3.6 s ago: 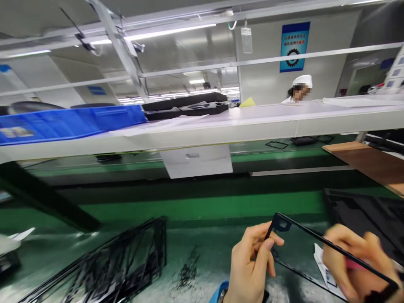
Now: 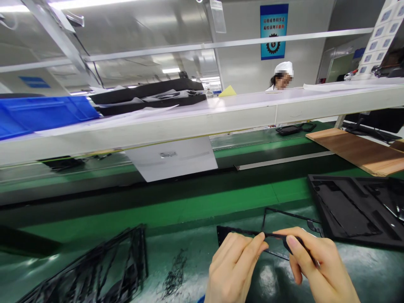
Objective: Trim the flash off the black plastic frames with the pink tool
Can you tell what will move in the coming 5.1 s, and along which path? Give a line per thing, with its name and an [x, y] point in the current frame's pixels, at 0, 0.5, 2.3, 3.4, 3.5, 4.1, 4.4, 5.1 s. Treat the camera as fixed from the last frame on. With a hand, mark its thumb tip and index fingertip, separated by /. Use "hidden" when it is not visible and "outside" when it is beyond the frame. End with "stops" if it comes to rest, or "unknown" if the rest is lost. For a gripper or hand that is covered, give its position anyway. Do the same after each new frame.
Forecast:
black plastic frame: [268, 257] [273, 253] [261, 265] [257, 235] [251, 230] [270, 221] [272, 212] [286, 200]
pink and black trimming tool: [300, 247] [313, 241] hidden [291, 248] [291, 252] hidden hidden hidden
left hand: [257, 246]/[264, 237] [230, 223]/[236, 229] [245, 234]/[254, 241] [250, 223]/[250, 227] [248, 222]/[251, 224] [280, 252]/[290, 255] [281, 260]/[283, 268] [267, 259]/[275, 276]
right hand: [288, 235]/[271, 241] [299, 226]/[283, 232] unknown

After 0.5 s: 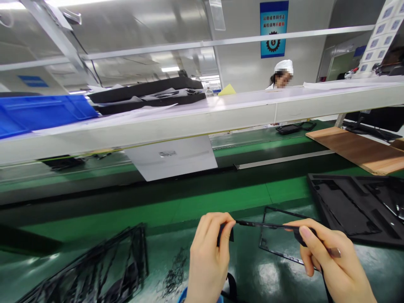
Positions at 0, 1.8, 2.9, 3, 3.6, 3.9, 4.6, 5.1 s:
black plastic frame: [273, 252] [261, 264] [257, 234] [251, 229] [270, 220] [272, 211] [285, 199] [304, 189]
pink and black trimming tool: [313, 240] hidden [291, 247] [291, 251] hidden hidden hidden [329, 247]
left hand: [229, 223]/[235, 228] [245, 233]/[253, 240] [249, 222]/[250, 226] [248, 221]/[251, 223] [280, 250]/[290, 254] [281, 259]/[282, 267] [266, 258]/[274, 275] [272, 245]/[283, 244]

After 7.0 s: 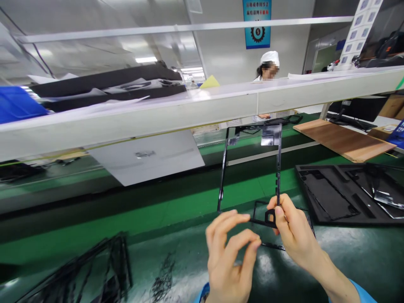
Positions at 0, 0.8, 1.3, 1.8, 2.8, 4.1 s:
black plastic frame: [251, 173] [248, 175] [237, 186] [250, 182] [248, 191] [257, 181]
pink and black trimming tool: hidden hidden hidden hidden [283, 219] [297, 210]
left hand: [250, 236]/[256, 239] [251, 236]/[259, 231] [241, 251]/[250, 254] [252, 233]/[258, 225] [265, 250]/[266, 257] [252, 238]/[258, 240]
right hand: [273, 208]/[268, 212] [274, 210]/[269, 213] [272, 211]/[265, 214] [279, 202]/[270, 202] [273, 207]/[265, 223] [286, 196]/[280, 210]

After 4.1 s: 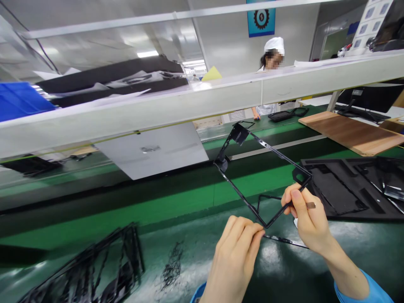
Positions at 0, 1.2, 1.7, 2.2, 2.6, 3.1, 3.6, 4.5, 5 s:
black plastic frame: [262, 175] [247, 180] [247, 178] [245, 184] [266, 198] [243, 188] [252, 187] [257, 190] [267, 179]
pink and black trimming tool: [303, 205] hidden hidden hidden hidden [294, 206] [300, 206] [304, 202] [313, 200]
left hand: [257, 231]/[263, 233] [261, 226]/[266, 228] [224, 213]/[232, 218] [245, 220]/[251, 217] [256, 219]/[260, 217] [254, 233]/[262, 237] [243, 226]/[251, 231] [244, 228]/[254, 236] [242, 221]/[248, 227]
right hand: [292, 190]/[285, 204] [272, 201]/[263, 201] [278, 198]/[268, 199] [284, 193]/[271, 194] [268, 203]/[265, 213] [284, 200]/[273, 206] [289, 199]/[279, 209] [293, 195]/[284, 204] [299, 192]/[289, 200]

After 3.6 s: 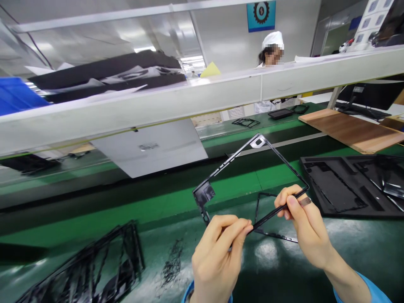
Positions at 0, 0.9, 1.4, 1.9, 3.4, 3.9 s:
black plastic frame: [251, 185] [256, 188] [267, 177] [273, 184] [287, 167] [299, 167]
pink and black trimming tool: [299, 204] [304, 200] [313, 198] [299, 195] [295, 203] [312, 199]
left hand: [242, 224]/[250, 229] [243, 226]/[253, 234] [241, 219]/[247, 225] [256, 218]/[262, 213] [251, 226]/[255, 225] [244, 233]/[247, 243]
right hand: [289, 197]/[278, 207] [292, 192]/[283, 202] [299, 190]/[289, 198] [289, 188]/[282, 197] [282, 197]/[276, 210] [297, 190]/[289, 204]

